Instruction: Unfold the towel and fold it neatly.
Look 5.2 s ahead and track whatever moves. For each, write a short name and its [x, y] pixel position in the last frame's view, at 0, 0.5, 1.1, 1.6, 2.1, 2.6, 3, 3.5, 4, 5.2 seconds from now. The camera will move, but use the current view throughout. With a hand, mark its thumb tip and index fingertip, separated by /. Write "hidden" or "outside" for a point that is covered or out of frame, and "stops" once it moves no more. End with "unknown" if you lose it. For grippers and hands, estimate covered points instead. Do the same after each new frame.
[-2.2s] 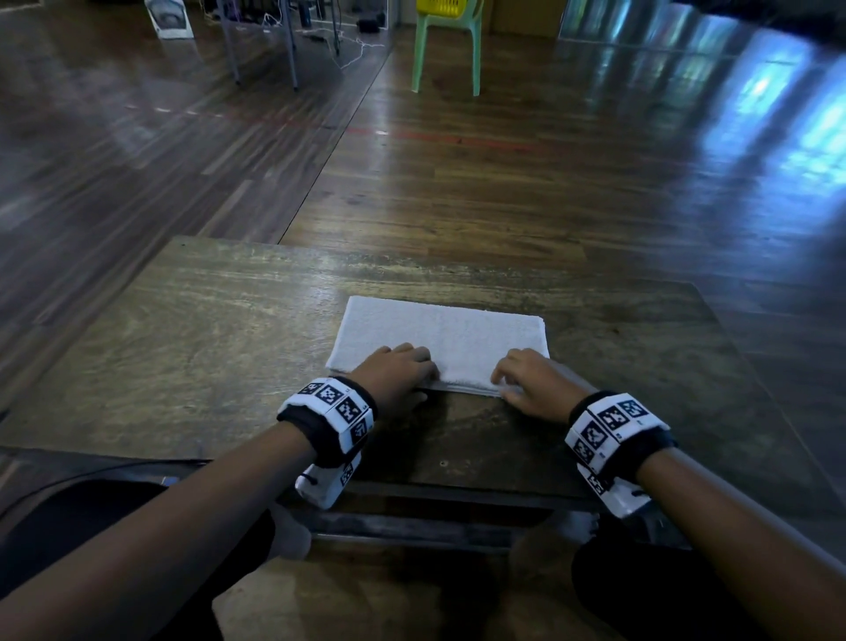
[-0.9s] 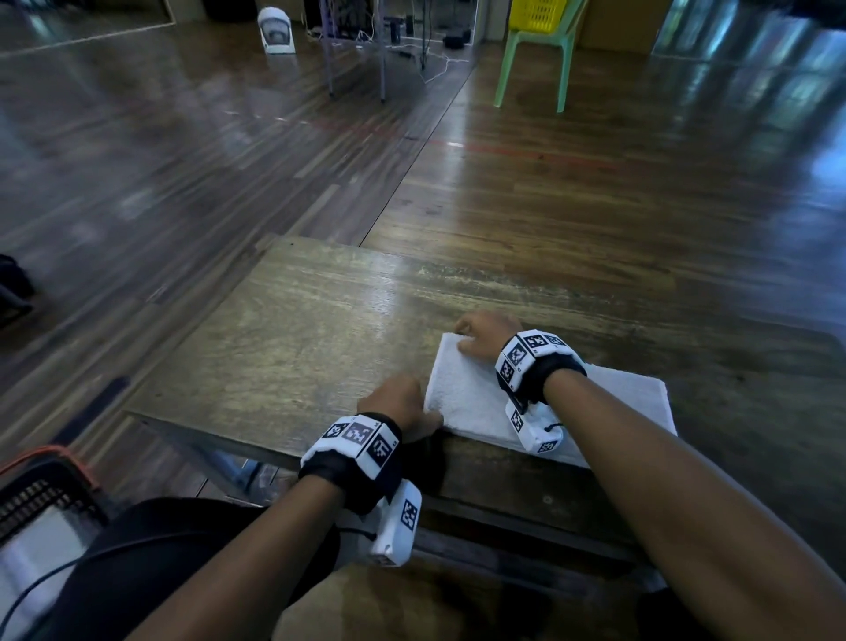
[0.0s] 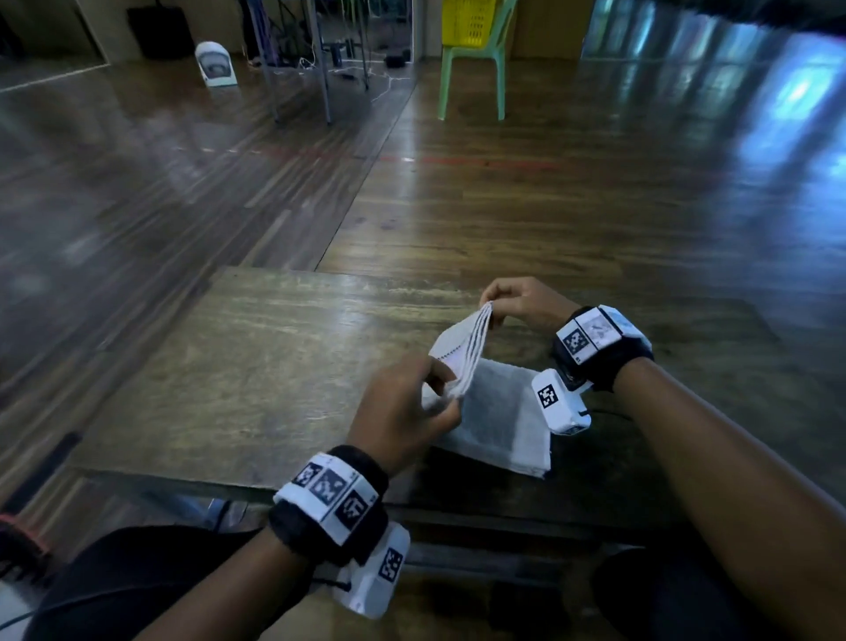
white towel with checkered and lavender stripe: [482, 397] [525, 406] [535, 406] [545, 413] [561, 451] [560, 455] [564, 454] [564, 453] [578, 479] [577, 508]
left hand: [456, 402]/[451, 387] [536, 464]/[531, 446] [536, 446]/[528, 432] [485, 392]/[495, 372] [492, 426]/[470, 432] [482, 402]/[482, 400] [480, 392]/[480, 392] [482, 384]/[482, 387] [524, 435]/[522, 416] [467, 423]/[450, 452]
right hand: [487, 308]/[482, 312] [539, 358]/[537, 354] [544, 371]/[549, 368] [540, 467]/[512, 448] [568, 416]/[558, 420] [564, 407]/[568, 402] [569, 404]/[572, 404] [570, 396]/[567, 395] [554, 432]/[553, 399] [594, 430]/[588, 448]

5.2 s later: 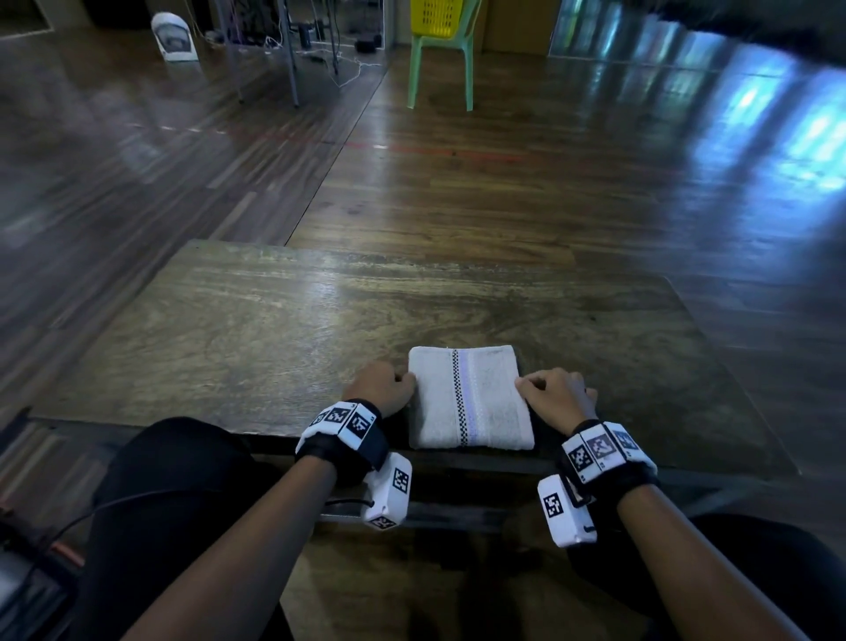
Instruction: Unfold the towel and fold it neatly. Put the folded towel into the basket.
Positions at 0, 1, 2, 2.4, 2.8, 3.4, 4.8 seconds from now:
white towel with checkered and lavender stripe: [468, 397] [461, 423] [109, 411] outside outside outside outside
left hand: [412, 374]/[396, 398] [419, 403]/[419, 403] outside outside outside outside outside
right hand: [520, 378]/[517, 395] [508, 413]/[500, 413] [209, 319]/[191, 332] outside outside outside outside

